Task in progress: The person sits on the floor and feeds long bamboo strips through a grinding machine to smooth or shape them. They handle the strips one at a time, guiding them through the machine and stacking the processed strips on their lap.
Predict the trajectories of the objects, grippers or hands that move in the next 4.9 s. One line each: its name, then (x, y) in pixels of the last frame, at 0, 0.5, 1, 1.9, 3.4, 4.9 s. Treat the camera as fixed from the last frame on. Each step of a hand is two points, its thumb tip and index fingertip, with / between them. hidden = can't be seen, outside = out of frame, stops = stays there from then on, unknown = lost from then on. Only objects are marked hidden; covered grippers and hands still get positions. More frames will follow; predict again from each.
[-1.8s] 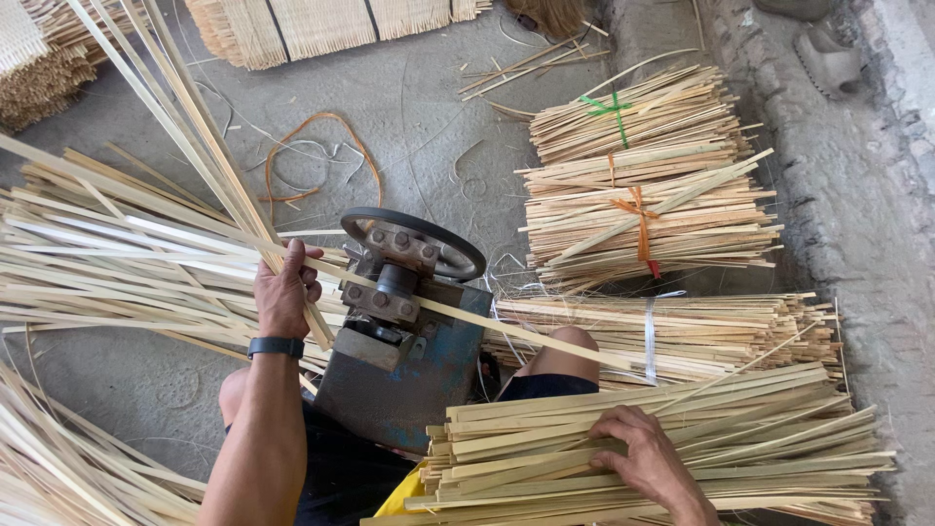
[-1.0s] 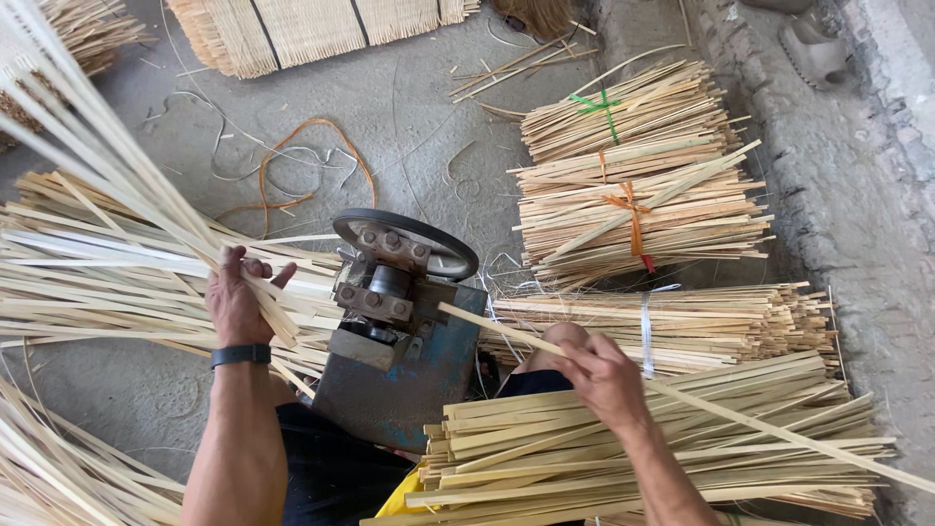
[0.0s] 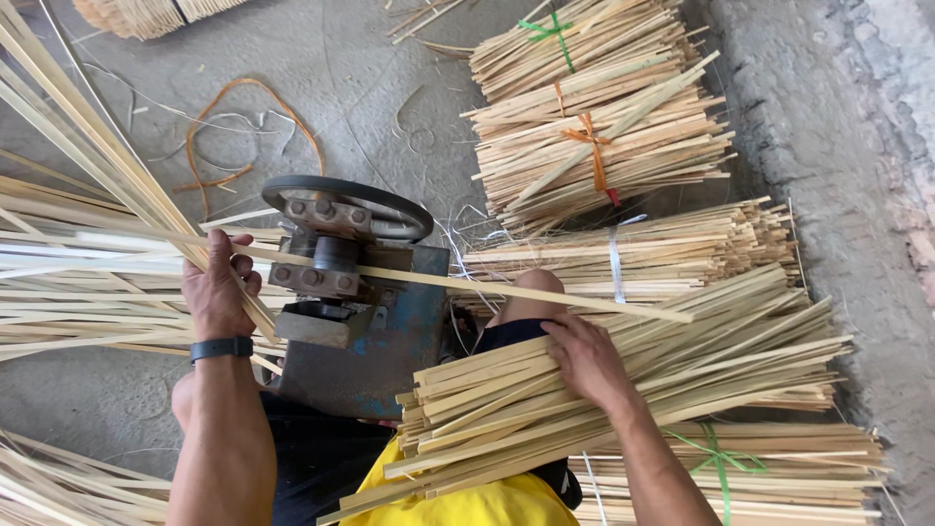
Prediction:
bunch of bamboo strips: (110, 161) (113, 164) (85, 169) (31, 189) outside outside
long bamboo strip: (373, 272) (137, 232) hidden hidden hidden hidden
long bamboo strip: hidden hidden (594, 325) (418, 294) hidden hidden
left hand: (215, 232)/(220, 240) (216, 236)/(218, 242) (208, 239)/(207, 240) (197, 247)/(194, 256) (199, 255)/(180, 257) (215, 252)/(213, 247)
right hand: (549, 348)/(546, 326) (564, 340)/(570, 328) (565, 333)/(563, 325) (514, 346)/(512, 331) (548, 364)/(543, 348) (578, 359)/(578, 350)

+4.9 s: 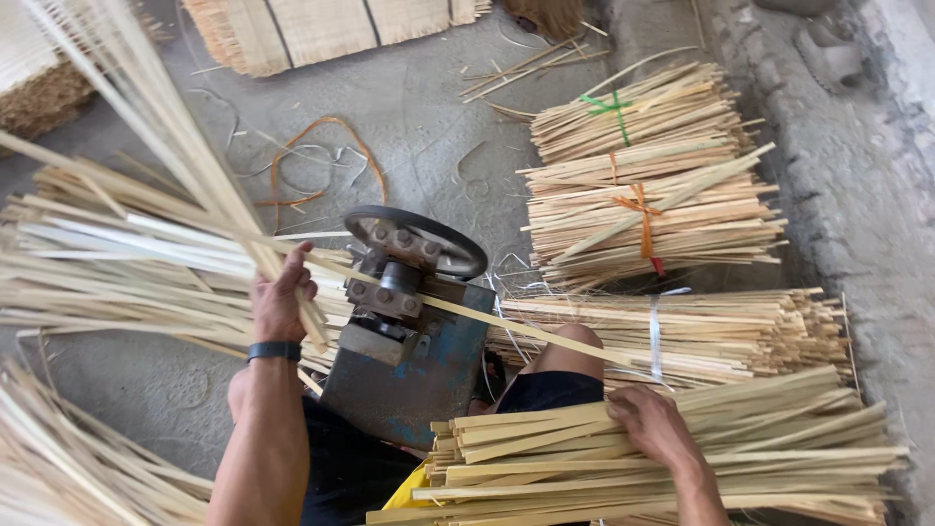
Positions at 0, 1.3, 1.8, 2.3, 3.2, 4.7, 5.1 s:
bunch of bamboo strips: (183, 146) outside outside outside outside hidden hidden
long bamboo strip: hidden hidden (641, 390) (669, 390) (247, 252) hidden hidden
long bamboo strip: hidden hidden hidden hidden hidden (424, 303) (237, 243)
left hand: (296, 254)/(294, 250) outside (169, 474)/(101, 501) (283, 336)/(268, 329) (302, 262)/(308, 252) (294, 246)/(303, 251) (292, 249)/(301, 250)
right hand: (614, 410)/(614, 401) (588, 398)/(585, 390) (604, 405)/(598, 384) (585, 377)/(591, 355) (618, 423)/(621, 418) (572, 420)/(569, 413) (558, 406)/(552, 393)

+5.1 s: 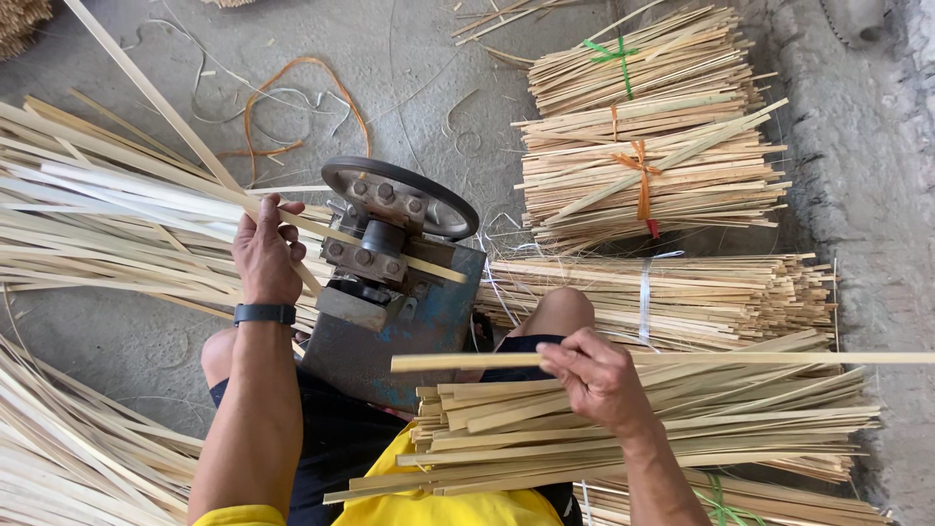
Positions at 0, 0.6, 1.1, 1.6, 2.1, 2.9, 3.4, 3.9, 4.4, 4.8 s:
bunch of bamboo strips: (175, 124) (123, 129) (169, 109) (167, 115) (143, 134) (169, 123) (179, 123) (143, 121) (128, 135) (173, 119)
long bamboo strip: (657, 358) (595, 320) (317, 228) (70, 158) hidden hidden hidden hidden hidden hidden
long bamboo strip: hidden hidden hidden hidden (657, 357) (583, 323) (249, 201) (102, 172) hidden hidden
long bamboo strip: hidden hidden hidden hidden hidden hidden hidden (673, 330) (562, 298) (342, 233)
left hand: (266, 199)/(277, 200) (202, 205)/(237, 202) (247, 197)/(266, 201) (256, 196)/(270, 201) (228, 212)/(252, 208) (263, 209)/(272, 219) (262, 197)/(276, 201) (224, 201)/(245, 204) (232, 194)/(238, 204) (256, 190)/(269, 201)
right hand: (546, 365)/(540, 352) (491, 318)/(489, 304) (570, 400)/(573, 381) (583, 393)/(577, 378) (589, 374)/(583, 354) (510, 342)/(508, 331) (607, 369)/(603, 361) (609, 326)/(611, 308) (545, 336)/(546, 321) (614, 389)/(609, 383)

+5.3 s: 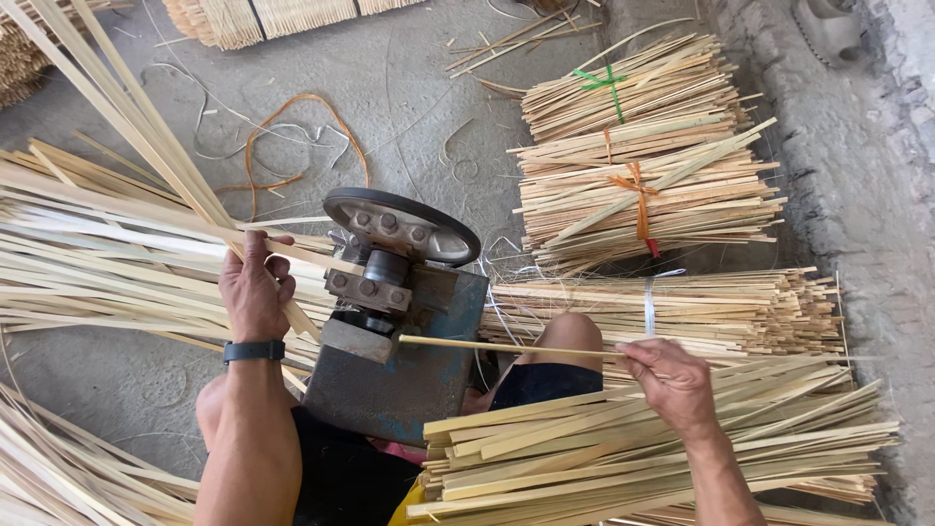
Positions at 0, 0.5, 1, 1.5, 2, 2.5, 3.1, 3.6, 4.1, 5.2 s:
bunch of bamboo strips: (161, 153) (122, 210) (148, 164) (155, 163) (120, 190) (151, 174) (161, 177) (131, 190) (164, 213) (179, 173)
long bamboo strip: (643, 355) (651, 365) (360, 273) (126, 213) hidden hidden hidden hidden hidden hidden
long bamboo strip: hidden hidden hidden (669, 358) (643, 363) (353, 287) (117, 214) hidden hidden hidden
long bamboo strip: hidden hidden hidden hidden hidden hidden hidden (643, 364) (639, 360) (578, 334)
left hand: (250, 232)/(263, 238) (193, 245)/(224, 247) (246, 233)/(253, 243) (244, 233)/(257, 242) (201, 244)/(226, 245) (254, 242)/(248, 238) (247, 242)/(256, 246) (216, 244)/(227, 247) (215, 238)/(222, 245) (264, 237)/(263, 239)
right hand: (622, 367)/(619, 352) (568, 355)/(561, 341) (592, 413)/(591, 396) (623, 363)/(618, 353) (552, 357)/(550, 343) (606, 418)/(606, 412) (612, 400)/(608, 396) (598, 371)/(594, 363) (605, 371)/(603, 352) (546, 358)/(541, 341)

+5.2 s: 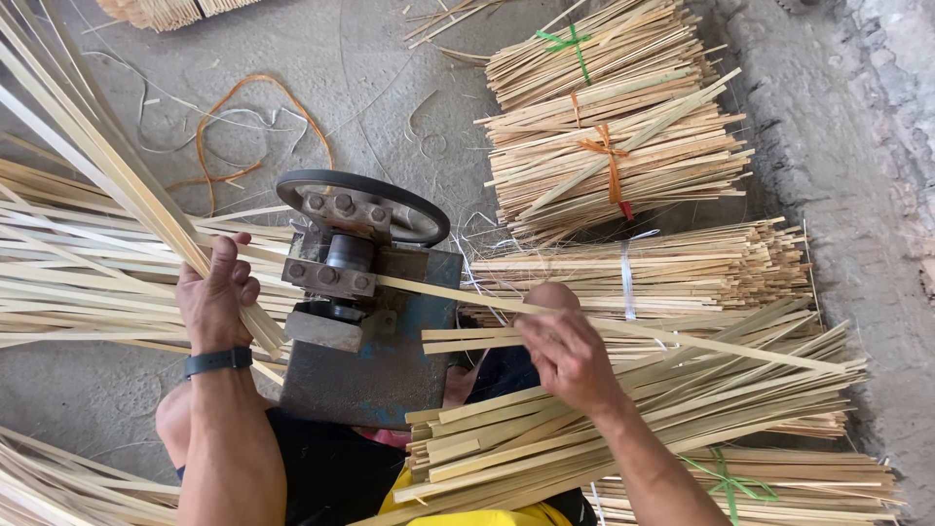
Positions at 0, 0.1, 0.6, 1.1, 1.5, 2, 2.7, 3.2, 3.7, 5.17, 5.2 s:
bunch of bamboo strips: (117, 175) (122, 177) (128, 174) (93, 203) (96, 206) (133, 182) (87, 210) (93, 194) (113, 173) (198, 241) (198, 241)
long bamboo strip: (555, 314) (527, 307) (235, 243) hidden hidden hidden hidden hidden hidden hidden hidden
long bamboo strip: hidden hidden (612, 331) (660, 327) (632, 331) (321, 264) hidden hidden hidden hidden hidden
long bamboo strip: hidden hidden hidden hidden hidden hidden (648, 317) (535, 303) (257, 253) hidden hidden
left hand: (219, 237)/(220, 240) (216, 234)/(225, 240) (216, 233)/(223, 238) (158, 241)/(181, 240) (184, 240)/(190, 248) (220, 226)/(220, 229) (158, 241)/(177, 239) (203, 238)/(195, 241) (222, 232)/(216, 232) (220, 221)/(207, 223) (221, 220)/(209, 223)
right hand: (525, 340)/(518, 324) (527, 357)/(526, 340) (570, 342)/(567, 335) (572, 327)/(558, 315) (523, 325)/(510, 317) (592, 379)/(591, 367) (547, 310)/(540, 298) (486, 335)/(483, 320) (585, 351)/(591, 326) (589, 374)/(590, 363) (588, 374)/(590, 365)

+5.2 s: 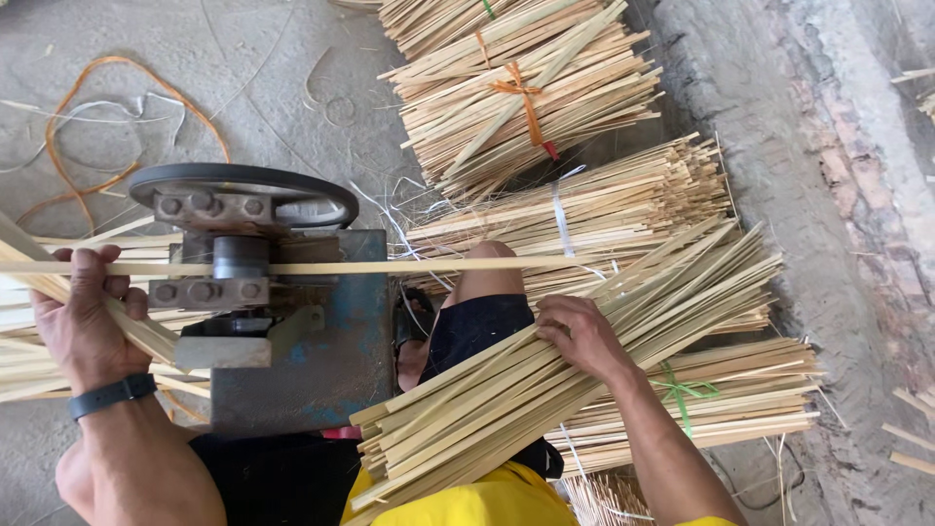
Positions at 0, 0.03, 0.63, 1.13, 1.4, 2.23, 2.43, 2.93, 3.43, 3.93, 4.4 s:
bunch of bamboo strips: (66, 285) (66, 285) outside outside outside outside outside outside outside outside outside
long bamboo strip: (292, 269) (278, 269) outside hidden hidden hidden hidden hidden hidden hidden hidden
long bamboo strip: hidden hidden (603, 277) (394, 281) (204, 281) outside hidden hidden hidden hidden hidden
long bamboo strip: hidden hidden hidden hidden hidden hidden (574, 301) (575, 270) (347, 278) (19, 274) hidden
long bamboo strip: hidden hidden hidden hidden hidden hidden hidden hidden hidden (585, 291) (577, 258)
left hand: (88, 257)/(74, 263) (88, 256)/(75, 262) (42, 269)/(51, 271) (70, 275)/(51, 274) (92, 258)/(88, 262) (33, 277)/(39, 283) (10, 287)/(26, 298) (91, 280)/(78, 279) (107, 266)/(87, 264) (102, 263)/(92, 265) (34, 285)/(47, 295)
right hand: (537, 334)/(537, 323) (536, 334)/(537, 325) (508, 276)/(512, 267) (474, 332)/(471, 320) (538, 343)/(535, 324) (547, 341)/(536, 316) (542, 316)/(535, 313) (492, 273)/(487, 264) (537, 327)/(536, 316) (561, 302)/(553, 301) (521, 271)/(521, 261)

